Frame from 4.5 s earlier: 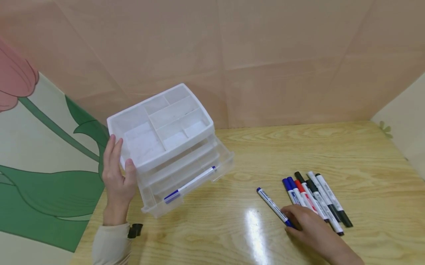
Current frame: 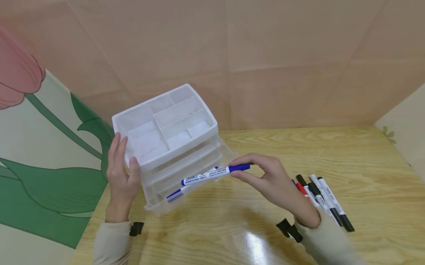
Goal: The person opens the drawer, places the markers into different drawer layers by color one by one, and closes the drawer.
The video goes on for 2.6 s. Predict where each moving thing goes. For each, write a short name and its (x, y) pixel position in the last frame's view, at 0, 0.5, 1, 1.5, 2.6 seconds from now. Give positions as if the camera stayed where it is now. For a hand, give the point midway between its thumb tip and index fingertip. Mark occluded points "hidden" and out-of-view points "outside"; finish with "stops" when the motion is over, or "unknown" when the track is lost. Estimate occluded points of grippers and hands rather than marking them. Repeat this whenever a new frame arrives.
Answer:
blue-capped white marker: (215, 174) (204, 175) (193, 179) (189, 180) (185, 181)
right hand: (240, 172) (223, 172) (210, 173) (205, 174) (211, 165)

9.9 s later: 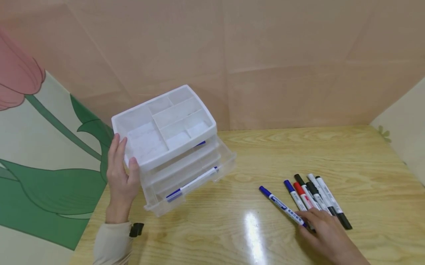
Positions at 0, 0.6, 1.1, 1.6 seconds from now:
blue-capped white marker: (283, 207) (276, 205) (274, 203) (266, 204)
right hand: (305, 222) (300, 213) (299, 208) (295, 206)

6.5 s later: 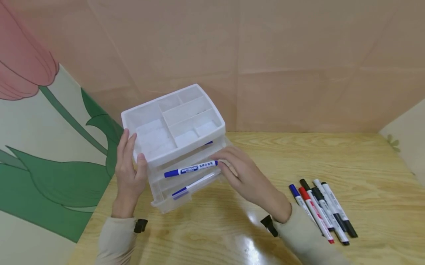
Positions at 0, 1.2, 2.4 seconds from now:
right hand: (222, 161) (263, 182) (287, 200)

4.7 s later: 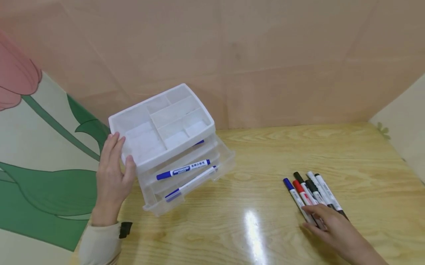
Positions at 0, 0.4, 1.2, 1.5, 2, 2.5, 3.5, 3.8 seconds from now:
blue-capped white marker: (299, 204) (299, 204) (294, 204) (290, 204) (289, 203) (284, 197) (274, 190) (270, 189)
right hand: (310, 218) (313, 220) (309, 222) (308, 223) (311, 215) (307, 209) (303, 195) (301, 193)

